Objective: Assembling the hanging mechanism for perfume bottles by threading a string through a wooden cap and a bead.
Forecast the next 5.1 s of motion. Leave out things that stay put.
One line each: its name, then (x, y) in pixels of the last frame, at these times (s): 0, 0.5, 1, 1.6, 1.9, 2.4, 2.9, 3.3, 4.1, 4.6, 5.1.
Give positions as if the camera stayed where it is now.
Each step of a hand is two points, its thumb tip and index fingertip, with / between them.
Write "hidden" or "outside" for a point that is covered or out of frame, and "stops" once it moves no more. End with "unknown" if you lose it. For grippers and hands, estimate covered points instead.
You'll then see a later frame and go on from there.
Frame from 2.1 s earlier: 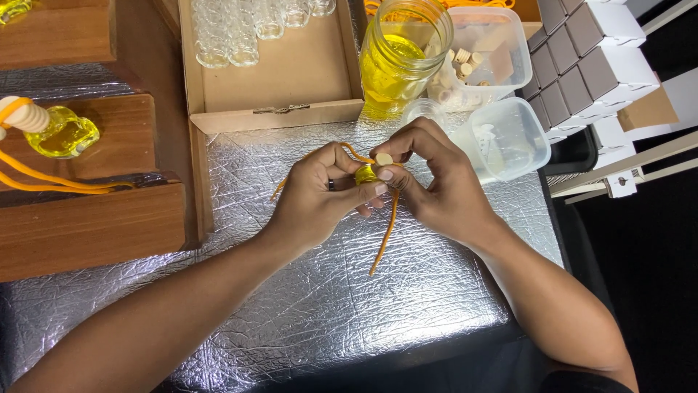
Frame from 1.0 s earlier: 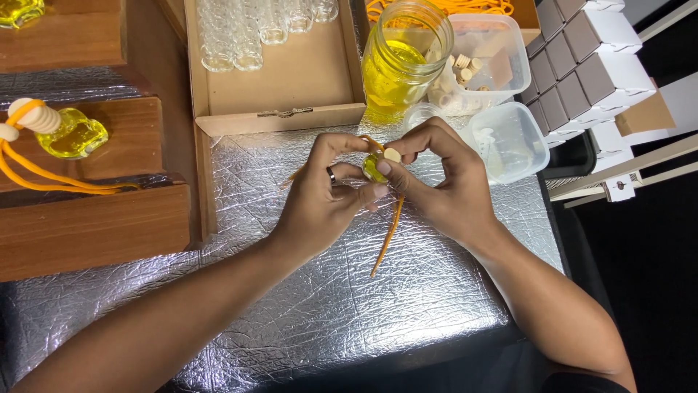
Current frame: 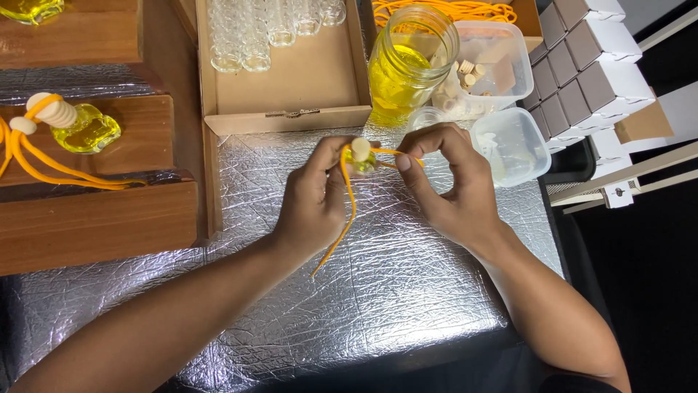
small yellow perfume bottle with wooden cap: (361, 157) (377, 169) (367, 168) stops
orange string: (352, 196) (383, 192) (386, 145) (397, 158) (398, 161) (403, 142) (392, 198) (383, 206) (354, 223) (347, 215) (351, 221)
left hand: (341, 166)/(362, 145) (369, 183)/(387, 152) (367, 189)/(363, 140) (317, 252)/(369, 225) (284, 288)/(344, 274) (328, 262)/(340, 269) (363, 202)/(382, 196) (343, 206)/(344, 202) (349, 205)/(356, 201) (347, 203)/(353, 200) (345, 205)/(351, 205)
right hand: (401, 157)/(405, 158) (411, 141)/(412, 146) (430, 131)/(429, 125) (427, 161)/(437, 181) (429, 205)/(424, 196) (414, 202)/(417, 189) (405, 177)/(402, 161) (385, 187)/(382, 191) (357, 218)/(356, 222) (354, 222)/(350, 223) (362, 208)/(354, 204)

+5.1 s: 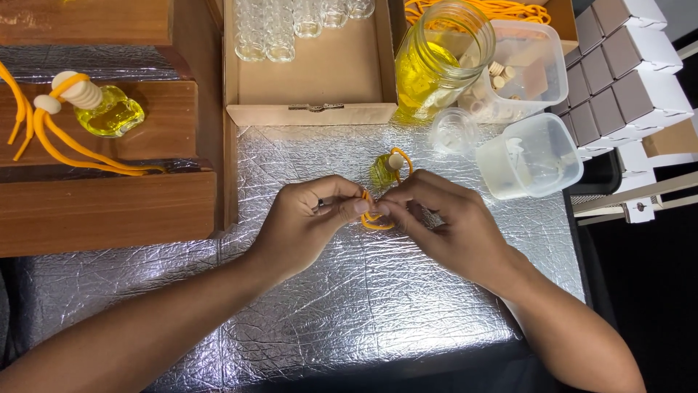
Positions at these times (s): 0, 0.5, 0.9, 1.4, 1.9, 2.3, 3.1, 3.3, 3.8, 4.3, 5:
orange string: (370, 221) (376, 233) (380, 221) (380, 216) (375, 217) (376, 225) (387, 208) (388, 211) (390, 208) stops
left hand: (364, 204)/(370, 205) (371, 221)/(379, 223) (366, 214)/(384, 217) (369, 215)/(380, 224) (366, 215)/(376, 221) (365, 216)/(379, 219) (361, 210)/(373, 206) (366, 213)/(376, 209) (359, 207)/(372, 205) stops
right hand: (382, 209)/(375, 204) (383, 214)/(380, 212) (389, 200)/(389, 202) (391, 199)/(387, 202) (384, 202)/(376, 197) (383, 206)/(375, 203) (534, 153)/(532, 166) (600, 51)/(607, 55) (533, 53)/(497, 71) (503, 88)/(492, 90) (497, 96)/(501, 105)

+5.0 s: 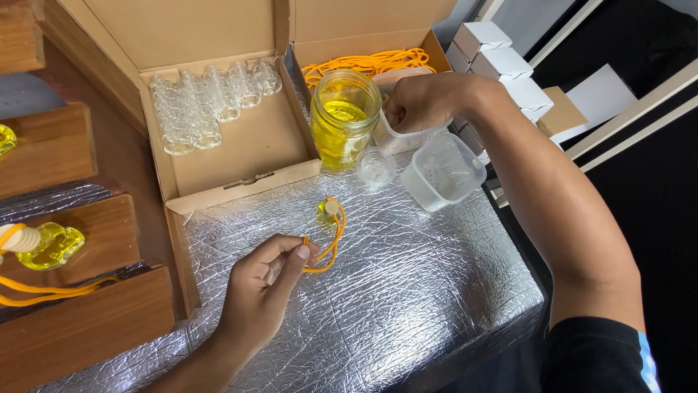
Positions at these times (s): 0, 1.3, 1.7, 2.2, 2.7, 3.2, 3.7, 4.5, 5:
orange string: (334, 247) (334, 246) (331, 248) (316, 261) (311, 266) (307, 270) (310, 271) (310, 266) (314, 258)
small wooden bead: hidden hidden (422, 91) (329, 227) (318, 243) (317, 244) (317, 250) (321, 241) (322, 241)
right hand: (401, 129)/(407, 135) (399, 127)/(389, 128) (435, 99)/(427, 92) (340, 234)/(325, 221) (325, 252)/(312, 239) (321, 254)/(306, 234) (320, 255)/(306, 239) (327, 247)/(312, 233) (334, 241)/(317, 231)

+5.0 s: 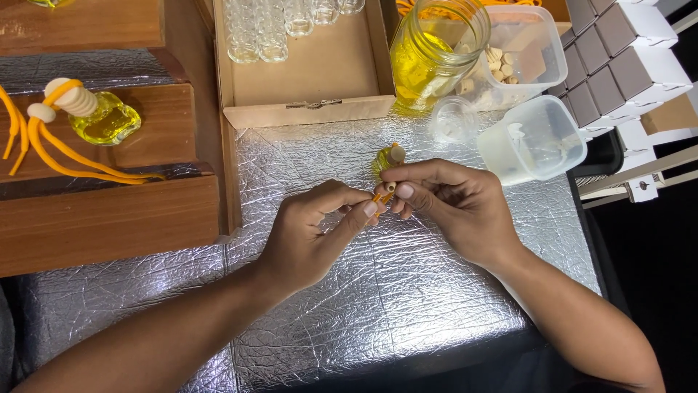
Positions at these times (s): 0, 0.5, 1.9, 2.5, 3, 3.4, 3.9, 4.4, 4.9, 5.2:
orange string: (380, 203) (380, 201) (367, 218) (368, 219) (373, 220) (389, 204) (408, 201) (437, 191) (451, 203) (378, 225)
small wooden bead: (390, 187) (387, 193) (376, 203) (376, 203) (375, 203) (383, 207) (388, 213) (401, 201) (392, 181) hidden
left hand: (372, 208)/(383, 210) (374, 209)/(384, 217) (364, 203)/(377, 198) (363, 205)/(377, 199) (370, 209)/(379, 202) (380, 214)/(390, 205) (384, 219)/(393, 210) (400, 214)/(404, 197) (392, 196)/(398, 175) (369, 186)/(390, 172)
right hand: (404, 190)/(387, 174) (392, 202)/(386, 182) (384, 212)/(376, 194) (384, 205)/(381, 194) (383, 206)/(378, 200) (395, 200)/(389, 198) (444, 179)/(440, 176) (501, 174)/(497, 170) (533, 210)/(532, 220) (450, 202)/(440, 165)

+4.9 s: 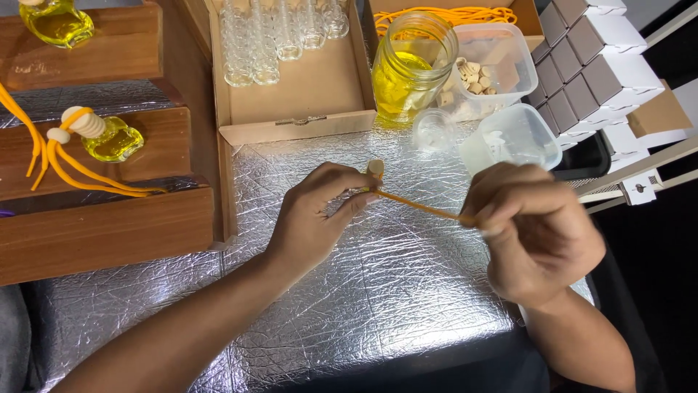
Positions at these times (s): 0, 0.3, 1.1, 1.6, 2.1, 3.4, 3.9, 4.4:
small yellow perfume bottle with wooden cap: (373, 174) (374, 177) (369, 187) (358, 202) (352, 210) (360, 210) (371, 214) (354, 205)
orange string: (420, 206) (360, 230) (354, 217) (359, 222) (366, 221) (425, 211) (411, 243) (399, 183)
left hand: (372, 203)/(375, 183) (351, 195)/(368, 181) (343, 191)/(355, 177) (346, 191)/(357, 182) (350, 194)/(359, 182) (371, 211)/(377, 200) (369, 224)/(382, 186) (371, 223)/(358, 198)
right hand: (485, 209)/(485, 218) (415, 205)/(404, 171) (372, 205)/(371, 174) (369, 196)/(360, 189) (365, 205)/(356, 196) (415, 194)/(404, 195) (380, 226)/(366, 227) (419, 174)/(394, 159)

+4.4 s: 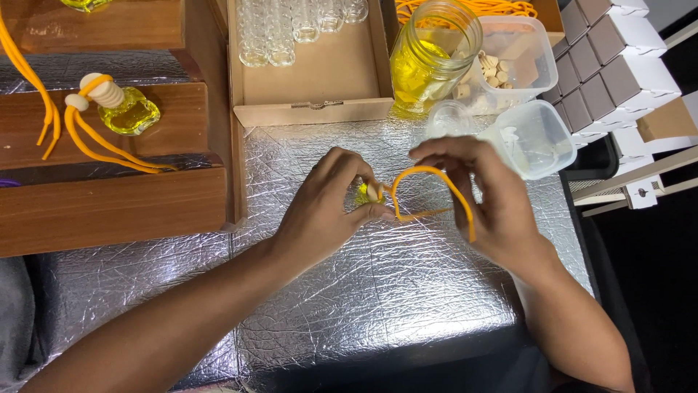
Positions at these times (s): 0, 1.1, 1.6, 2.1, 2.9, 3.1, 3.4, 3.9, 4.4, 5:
small yellow perfume bottle with wooden cap: (368, 193) (366, 197) (366, 194) (363, 196) (361, 191) (360, 192) (361, 187) (359, 192) (359, 186) (366, 213)
orange string: (422, 171) (420, 204) (411, 199) (400, 196) (413, 201) (413, 202) (413, 203) (412, 205) (420, 200) (367, 252)
small wooden bead: (387, 190) (387, 198) (395, 197) (393, 194) (381, 191) (380, 191) (381, 188) (377, 189) (373, 195) (384, 170)
left hand: (385, 212)/(374, 186) (385, 211)/(370, 194) (385, 212)/(372, 189) (381, 211)/(379, 192) (375, 208)/(370, 182) (369, 200)/(370, 180) (366, 196)/(369, 180) (355, 181)/(362, 183) (361, 195)/(375, 179) (346, 180)/(360, 168)
right hand: (442, 163)/(419, 147) (395, 208)/(387, 195) (400, 217)/(397, 186) (400, 208)/(400, 199) (390, 204)/(389, 197) (393, 200)/(386, 191) (393, 198)/(386, 191) (386, 199)/(380, 191) (389, 201)/(379, 188) (371, 226)/(360, 191)

